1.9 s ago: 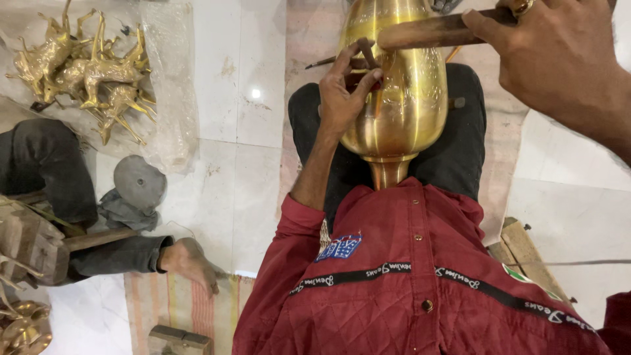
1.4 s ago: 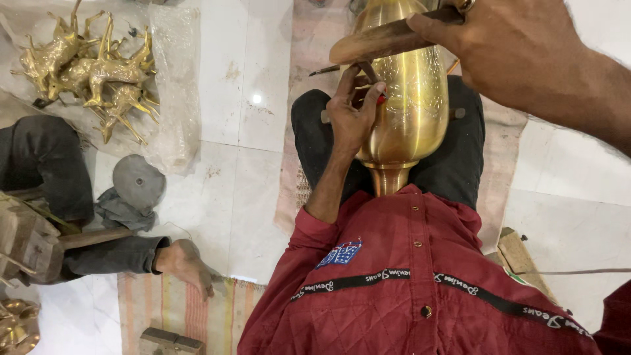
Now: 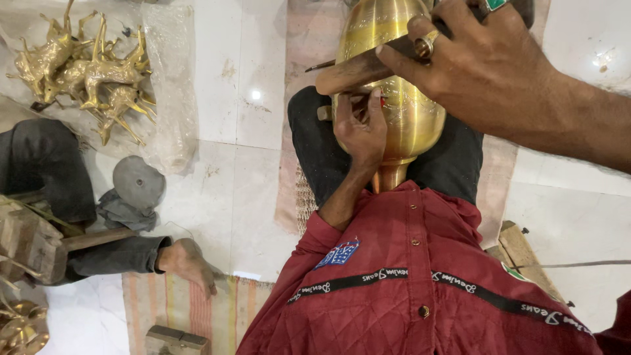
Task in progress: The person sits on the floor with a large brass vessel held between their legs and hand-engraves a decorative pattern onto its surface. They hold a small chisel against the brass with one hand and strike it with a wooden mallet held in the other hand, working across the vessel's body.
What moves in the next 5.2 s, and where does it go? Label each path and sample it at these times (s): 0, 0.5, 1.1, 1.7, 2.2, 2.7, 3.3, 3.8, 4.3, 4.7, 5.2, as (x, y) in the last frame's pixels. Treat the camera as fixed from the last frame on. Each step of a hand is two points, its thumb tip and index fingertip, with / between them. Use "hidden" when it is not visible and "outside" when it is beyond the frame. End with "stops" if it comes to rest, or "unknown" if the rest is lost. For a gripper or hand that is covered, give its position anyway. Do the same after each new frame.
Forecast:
small metal chisel: (367, 100) (365, 105) (371, 105) (371, 95) (376, 87) (380, 77) (390, 69) (402, 67) (417, 66) (431, 76) (434, 93)
wooden stick mallet: (399, 54) (395, 64) (418, 59) (399, 51) (419, 40) (444, 32) (451, 15) (482, 20) (531, 54) (470, 116) (469, 132)
left hand: (376, 92)/(363, 86) (378, 95)/(367, 90) (383, 94)/(371, 87) (387, 90)/(377, 85) (391, 85)/(384, 77) (392, 82)/(384, 66) (399, 84)/(391, 59) (408, 84)/(407, 61) (412, 80)/(421, 51) (412, 83)/(441, 61) (412, 93)/(447, 86)
right hand: (426, 66)/(388, 48) (430, 78)/(390, 57) (442, 77)/(404, 52) (468, 71)/(428, 41) (493, 52)/(441, 22) (508, 37)/(464, 6) (522, 42)/(489, 10) (545, 57)/(517, 24) (543, 92)/(558, 46) (473, 159)/(486, 121) (476, 168)/(485, 131)

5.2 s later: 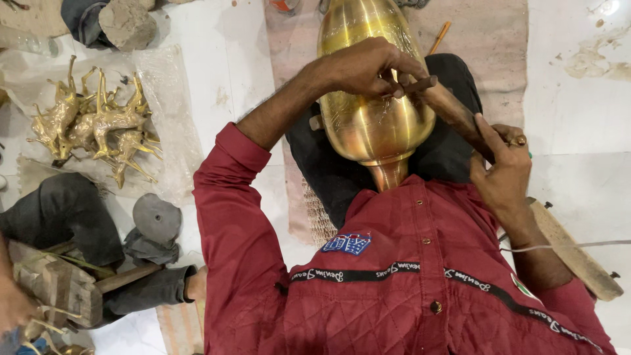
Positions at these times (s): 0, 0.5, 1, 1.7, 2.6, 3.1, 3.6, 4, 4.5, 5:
small metal chisel: (417, 86) (416, 90) (413, 82) (405, 69) (380, 67) (369, 69) (359, 86) (364, 78) (375, 77) (400, 68)
wooden stick mallet: (462, 118) (483, 110) (506, 83) (500, 45) (462, 22) (415, 29) (402, 16) (443, 43) (420, 37) (469, 46)
left hand: (395, 90)/(429, 77) (397, 97)/(419, 80) (388, 84)/(419, 71) (394, 86)/(405, 63) (379, 86)/(378, 60) (376, 86)/(367, 63) (368, 94)/(351, 75) (373, 89)/(357, 66) (379, 90)/(368, 61) (389, 87)/(397, 55)
right hand: (477, 154)/(478, 116) (490, 147)/(504, 115) (503, 131)/(523, 91) (504, 90)/(512, 39) (479, 43)/outside (484, 32)/(440, 18) (472, 32)/(437, 6) (488, 44)/(456, 29) (495, 49)/(451, 23) (504, 83)/(489, 38)

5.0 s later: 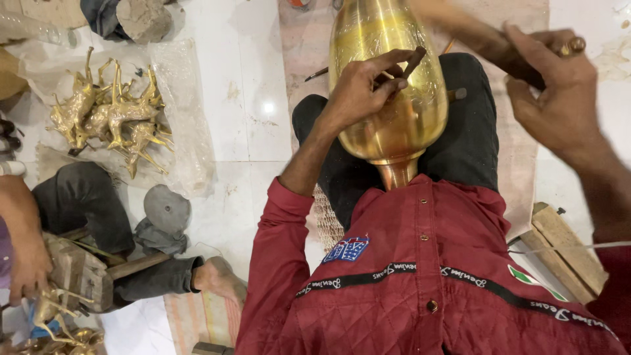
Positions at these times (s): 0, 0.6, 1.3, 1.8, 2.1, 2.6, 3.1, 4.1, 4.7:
small metal chisel: (412, 64) (428, 89) (380, 69) (382, 70) (386, 68) (350, 60) (361, 62) (366, 64) (361, 65)
wooden stick mallet: (483, 41) (485, 102) (468, 81) (453, 18) (442, 18) (456, 20) (442, 25) (394, 22) (390, 10)
left hand: (401, 82)/(410, 51) (407, 92)/(434, 76) (388, 85)/(380, 62) (390, 84)/(381, 58) (394, 84)/(385, 58) (364, 70)/(352, 51) (371, 75)/(353, 50) (374, 77)/(363, 52) (373, 78)/(357, 56)
right hand: (518, 79)/(504, 34) (497, 138)/(507, 102) (499, 108)/(484, 77) (499, 42)/(471, 5) (496, 35)/(460, 14) (513, 33)/(483, 11) (481, 31)/(464, 9) (467, 34)/(414, 0) (468, 29)/outside

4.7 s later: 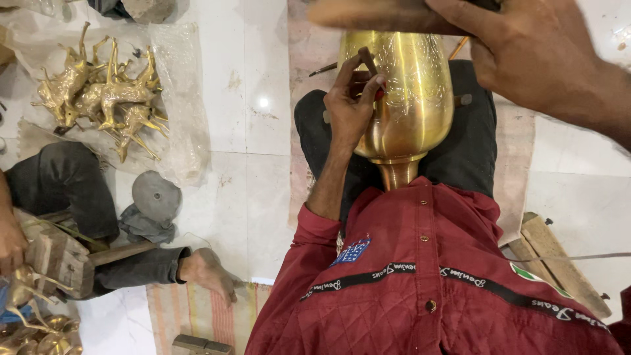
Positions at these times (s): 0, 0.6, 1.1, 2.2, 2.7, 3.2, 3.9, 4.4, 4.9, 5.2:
small metal chisel: (371, 65) (372, 74) (372, 76) (368, 83) (370, 89) (415, 70) (427, 84) (418, 70) (419, 78) (426, 93)
wooden stick mallet: (409, 13) (413, 30) (413, 34) (406, 42) (396, 42) (472, 79) (497, 98) (524, 68) (519, 74) (489, 103)
left hand: (381, 79)/(367, 56) (380, 84)/(366, 60) (380, 86)/(365, 66) (379, 90)/(362, 73) (382, 93)/(368, 78) (406, 84)/(420, 49) (399, 85)/(439, 71) (406, 85)/(422, 56) (400, 90)/(424, 65) (402, 95)/(434, 79)
right hand: (483, 38)/outside (482, 46)/(444, 17) (481, 53)/(437, 21) (473, 51)/(436, 29) (474, 60)/(433, 31) (495, 121)/(499, 83) (507, 140)/(520, 104) (516, 112)/(540, 64) (515, 121)/(527, 88) (507, 149)/(525, 114)

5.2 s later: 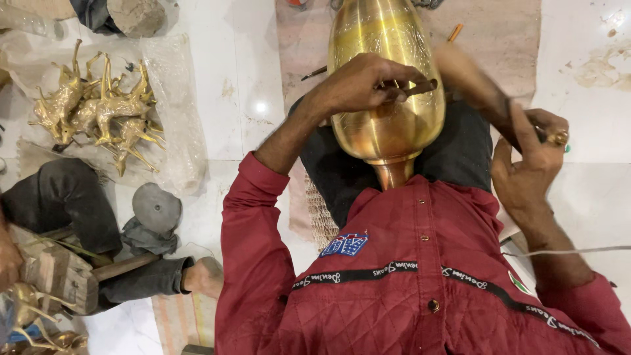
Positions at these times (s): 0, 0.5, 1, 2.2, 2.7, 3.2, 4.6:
small metal chisel: (419, 89) (298, 48) (304, 141) (305, 127) (299, 131) (294, 114) (310, 92)
wooden stick mallet: (483, 96) (480, 124) (510, 60) (439, 29) (486, 29) (465, 50) (453, 36)
left hand: (395, 93)/(426, 75) (313, 56)/(302, 34) (303, 136)/(312, 133) (303, 116)/(300, 116) (303, 127)/(300, 124) (298, 114)/(302, 106) (309, 82)/(317, 82)
right hand: (504, 141)/(520, 105) (478, 167)/(496, 132) (466, 88)/(473, 96) (416, 38)/(422, 41) (463, 32)/(458, 39) (445, 83)/(456, 71) (437, 38)/(431, 48)

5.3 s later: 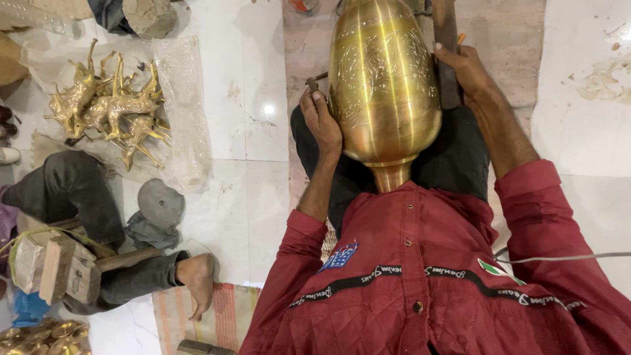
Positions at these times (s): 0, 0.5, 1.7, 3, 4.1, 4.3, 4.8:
small metal chisel: (314, 88) (308, 92) (306, 93) (308, 92) (321, 67) (318, 70) (337, 75)
wooden stick mallet: (447, 39) (450, 46) (452, 48) (449, 47) (443, 43) (448, 48) (463, 39)
left hand: (313, 86)/(315, 78) (306, 85)/(308, 74) (310, 88)/(309, 83) (311, 89)/(310, 83) (322, 56)/(328, 70) (320, 66)/(326, 78) (341, 84)/(340, 73)
right hand: (433, 40)/(427, 51) (433, 50)/(429, 55) (432, 61)/(432, 57) (431, 66)/(434, 59) (423, 75)/(432, 66) (427, 76)/(432, 65) (460, 72)/(479, 46)

